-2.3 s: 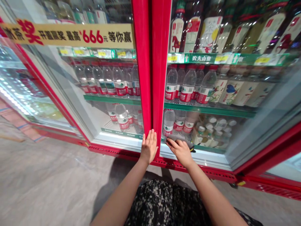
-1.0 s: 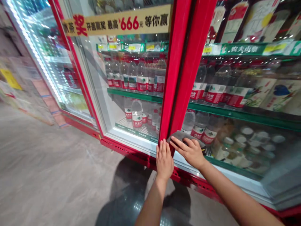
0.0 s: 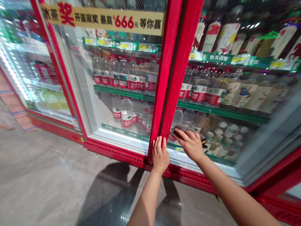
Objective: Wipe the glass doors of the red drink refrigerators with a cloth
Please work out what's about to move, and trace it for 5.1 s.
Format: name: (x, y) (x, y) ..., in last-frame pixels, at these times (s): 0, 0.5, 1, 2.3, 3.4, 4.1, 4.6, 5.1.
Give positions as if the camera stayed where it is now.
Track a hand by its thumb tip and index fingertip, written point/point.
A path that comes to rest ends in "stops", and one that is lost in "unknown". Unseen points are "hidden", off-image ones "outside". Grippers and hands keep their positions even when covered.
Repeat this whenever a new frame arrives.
gray and yellow cleaning cloth: (188, 132) (203, 134) (216, 137) (251, 148) (278, 161) (242, 169) (222, 162) (216, 161)
left hand: (165, 150)/(165, 138) (178, 149)/(182, 138) (186, 150)/(193, 138) (207, 156)/(220, 145) (212, 156)/(225, 145) (203, 157)/(217, 148) (192, 161)/(203, 150) (185, 162)/(195, 150)
right hand: (178, 142)/(171, 137) (199, 145)/(192, 136) (213, 148)/(206, 138) (247, 156)/(244, 143) (279, 165)/(285, 157) (244, 172)/(239, 160) (226, 168)/(218, 160) (213, 165)/(204, 159)

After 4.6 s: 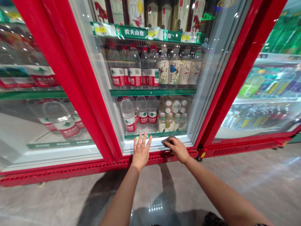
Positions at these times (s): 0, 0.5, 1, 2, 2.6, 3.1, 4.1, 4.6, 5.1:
gray and yellow cleaning cloth: (169, 141) (164, 141) (155, 143) (138, 145) (133, 148) (128, 145) (136, 153) (145, 152) (157, 145)
left hand: (146, 150)/(151, 137) (139, 154)/(145, 140) (132, 158)/(137, 143) (118, 164)/(117, 149) (113, 168)/(112, 151) (111, 170)/(111, 153) (110, 177)/(108, 159) (113, 171)/(114, 154) (127, 163)/(132, 149)
right hand: (173, 144)/(166, 140) (163, 146)/(155, 144) (153, 148)/(144, 147) (135, 152)/(126, 148) (126, 155)/(118, 152) (125, 155)/(116, 152) (128, 163)/(123, 162) (138, 160)/(133, 160) (152, 153)/(146, 152)

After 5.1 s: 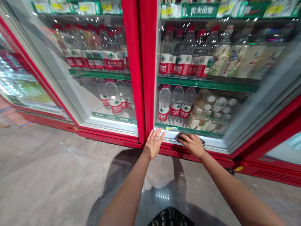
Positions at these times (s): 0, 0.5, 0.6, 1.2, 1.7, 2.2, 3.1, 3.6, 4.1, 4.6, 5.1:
gray and yellow cleaning cloth: (188, 137) (194, 132) (203, 137) (205, 141) (219, 142) (237, 140) (209, 148) (206, 144) (197, 145) (188, 144) (179, 142)
left hand: (158, 144)/(165, 133) (171, 142)/(179, 132) (173, 142)/(181, 131) (183, 145)/(193, 136) (187, 146)/(198, 138) (187, 145)/(199, 137) (181, 146)/(192, 139) (174, 148)/(182, 138) (169, 148)/(176, 137) (160, 149)/(166, 138) (154, 149)/(159, 138)
right hand: (182, 142)/(176, 139) (192, 140)/(185, 136) (197, 141)/(190, 138) (206, 145)/(200, 140) (224, 145)/(223, 139) (243, 143)/(249, 138) (216, 142)/(218, 139) (209, 148)/(203, 144) (193, 149)/(187, 146) (185, 149)/(178, 145) (174, 147)/(167, 144)

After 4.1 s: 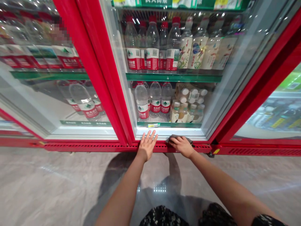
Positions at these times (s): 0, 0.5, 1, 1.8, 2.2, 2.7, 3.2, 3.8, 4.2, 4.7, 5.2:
gray and yellow cleaning cloth: (177, 139) (169, 139) (160, 140) (146, 138) (136, 135) (136, 136) (130, 122) (124, 114) (108, 82) (78, 10) outside
left hand: (151, 147)/(157, 135) (142, 150)/(147, 137) (135, 151)/(140, 139) (127, 154)/(130, 140) (122, 154)/(124, 140) (117, 154)/(116, 139) (117, 152)/(116, 137) (118, 141)/(115, 125) (120, 122)/(116, 109) (106, 84)/(107, 74) (97, 31)/(94, 19)
right hand: (174, 144)/(168, 142) (166, 145)/(160, 142) (155, 146)/(149, 144) (139, 145)/(133, 141) (134, 145)/(127, 142) (131, 146)/(124, 142) (129, 134)/(120, 128) (123, 122)/(114, 118) (112, 93)/(95, 87) (78, 29)/(68, 25) outside

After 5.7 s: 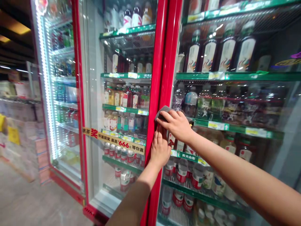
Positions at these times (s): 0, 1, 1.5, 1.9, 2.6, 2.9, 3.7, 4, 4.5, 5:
gray and yellow cleaning cloth: (166, 114) (161, 58) (160, 66) (163, 56) outside hidden hidden hidden hidden hidden
red-framed glass refrigerator door: (226, 132) (226, 132) (226, 132) (226, 132) outside hidden hidden hidden hidden hidden
left hand: (167, 145)/(166, 133) (151, 85)/(154, 67) (142, 73)/(147, 48) (137, 67)/(141, 41) (147, 20)/outside unknown
right hand: (164, 125)/(157, 120) (167, 64)/(159, 51) (164, 73)/(160, 59) (159, 54)/(163, 55) outside unknown

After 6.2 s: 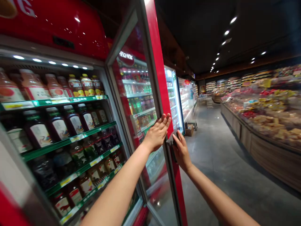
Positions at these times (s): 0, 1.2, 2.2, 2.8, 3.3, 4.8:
gray and yellow cleaning cloth: (172, 142) (150, 77) (149, 58) (147, 62) (145, 74) (125, 74)
red-framed glass refrigerator door: (143, 132) (131, 114) (129, 109) (132, 110) (132, 110) (132, 114)
left hand: (165, 131)/(172, 118) (142, 102)/(141, 95) (135, 98)/(130, 91) (137, 99)/(133, 92) (137, 100)/(133, 92) (130, 104)/(126, 97)
right hand: (174, 144)/(172, 134) (148, 83)/(144, 78) (150, 62)/(147, 53) (149, 67)/(146, 60) (143, 76)/(142, 72) (126, 78)/(124, 75)

